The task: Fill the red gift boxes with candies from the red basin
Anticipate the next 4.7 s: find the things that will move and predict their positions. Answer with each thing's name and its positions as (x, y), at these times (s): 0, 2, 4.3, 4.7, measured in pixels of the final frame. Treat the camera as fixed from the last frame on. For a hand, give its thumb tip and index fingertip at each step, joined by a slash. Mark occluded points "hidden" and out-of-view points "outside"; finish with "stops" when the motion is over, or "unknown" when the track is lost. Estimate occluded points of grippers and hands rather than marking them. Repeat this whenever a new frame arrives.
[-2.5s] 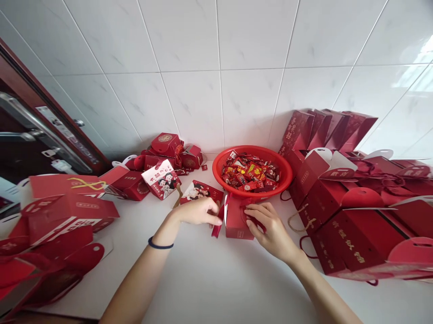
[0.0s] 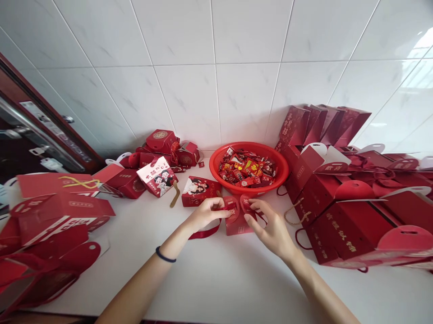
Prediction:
red gift box with ribbon: (239, 216) outside hidden hidden
left hand: (233, 212)/(221, 214) (283, 314)/(307, 295) (123, 186)/(124, 183) (126, 173)/(123, 169)
right hand: (247, 215)/(249, 212) outside (250, 257)/(242, 250) (247, 251)/(242, 253)

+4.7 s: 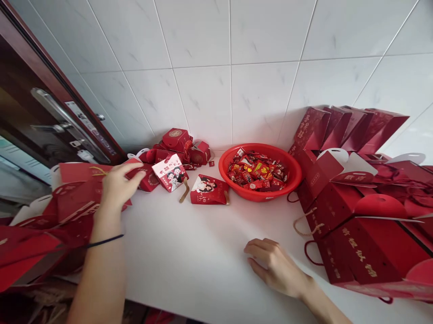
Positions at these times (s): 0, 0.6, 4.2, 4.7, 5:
dark red pouch with couple illustration: (210, 191) (209, 188) (346, 116) (353, 113) (336, 130)
left hand: (141, 167)/(140, 163) (207, 193)/(211, 186) unknown
right hand: (250, 256)/(244, 257) (254, 252)/(247, 255) (362, 108)/(356, 119) (367, 113)/(376, 118) (349, 132)/(358, 135)

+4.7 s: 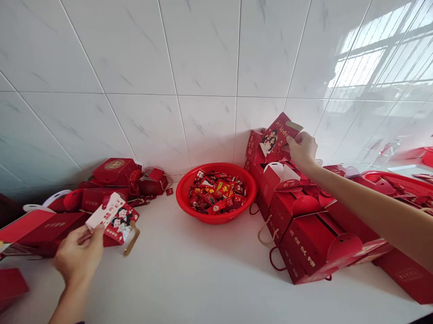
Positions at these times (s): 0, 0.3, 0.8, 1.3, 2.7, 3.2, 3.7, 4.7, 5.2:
dark red pouch with couple illustration: (279, 138) (272, 151) (268, 154) (267, 154) (272, 155) stops
white and red pouch with couple illustration: (114, 218) (113, 219) (113, 219) (114, 219) hidden (292, 144) (289, 146) (285, 153) hidden
gold ribbon strap: (133, 238) (132, 239) (132, 239) (132, 239) (151, 250) (151, 250) (151, 250) (151, 250) (143, 255)
left hand: (102, 228)/(91, 232) (103, 227)/(93, 233) (103, 228)/(93, 232) (103, 229)/(94, 232) (170, 215)/(169, 211) (192, 220)/(193, 218) (196, 228)/(197, 228) (182, 233)/(183, 235) (145, 239)/(143, 233)
right hand: (286, 137)/(291, 141) (280, 151)/(285, 153) (275, 152)/(277, 154) (274, 152)/(275, 156) unknown

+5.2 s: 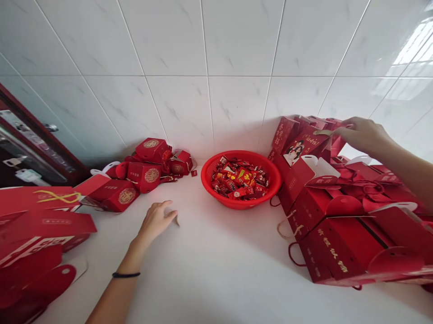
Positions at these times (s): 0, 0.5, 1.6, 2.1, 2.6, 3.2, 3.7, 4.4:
gold ribbon strap: (176, 221) (206, 234) hidden hidden hidden hidden hidden hidden
red hexagonal gift box with gold emblem and cord: (153, 149) (153, 149) (153, 149) (166, 147) (182, 145) (241, 241) (243, 239) (235, 245)
left hand: (174, 209)/(173, 204) (206, 221)/(209, 223) (124, 178)/(123, 173) unknown

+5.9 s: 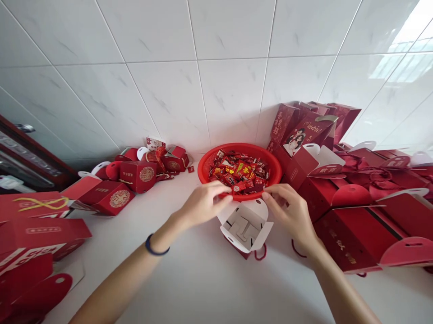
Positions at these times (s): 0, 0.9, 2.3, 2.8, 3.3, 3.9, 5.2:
red candy packet with white dots: hidden hidden hidden hidden hidden (246, 159) (231, 165)
left hand: (232, 196)/(234, 193) (247, 162)/(253, 160) (258, 149)/(260, 155) (253, 178)/(255, 177) (249, 184)/(251, 180) (252, 164)/(248, 163) (231, 166)/(231, 160)
right hand: (263, 194)/(262, 193) (259, 154)/(263, 155) (258, 153)/(260, 151) (268, 151)/(270, 151) (266, 152)/(269, 150) (265, 152)/(268, 150) (252, 162)/(251, 157)

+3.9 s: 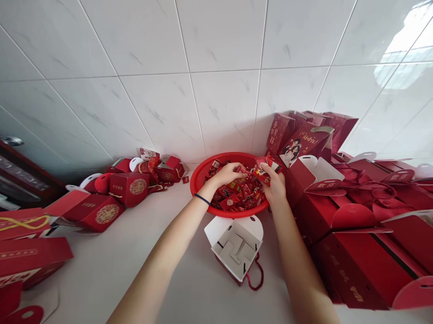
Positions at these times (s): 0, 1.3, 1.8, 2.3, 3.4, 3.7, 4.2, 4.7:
handful of red wrapped candies: (267, 168) (255, 174) (248, 179) (251, 178) (256, 180) (255, 183) (256, 180) (242, 207)
red candy packet with white dots: (241, 170) (221, 182) (215, 183) (216, 174) (225, 189) (224, 194) (226, 192) (212, 201)
left hand: (248, 176)/(243, 175) (221, 183)/(221, 176) (225, 189)/(222, 176) (227, 182)/(225, 184) (234, 191)/(236, 184) (231, 184)/(235, 190) (229, 184)/(230, 197) (217, 191)/(204, 205)
right hand: (260, 164)/(264, 161) (243, 180)/(242, 172) (238, 186)/(240, 179) (237, 185)/(240, 178) (246, 191)/(253, 176) (243, 199)/(251, 180) (244, 190)/(252, 176) (239, 221)/(232, 217)

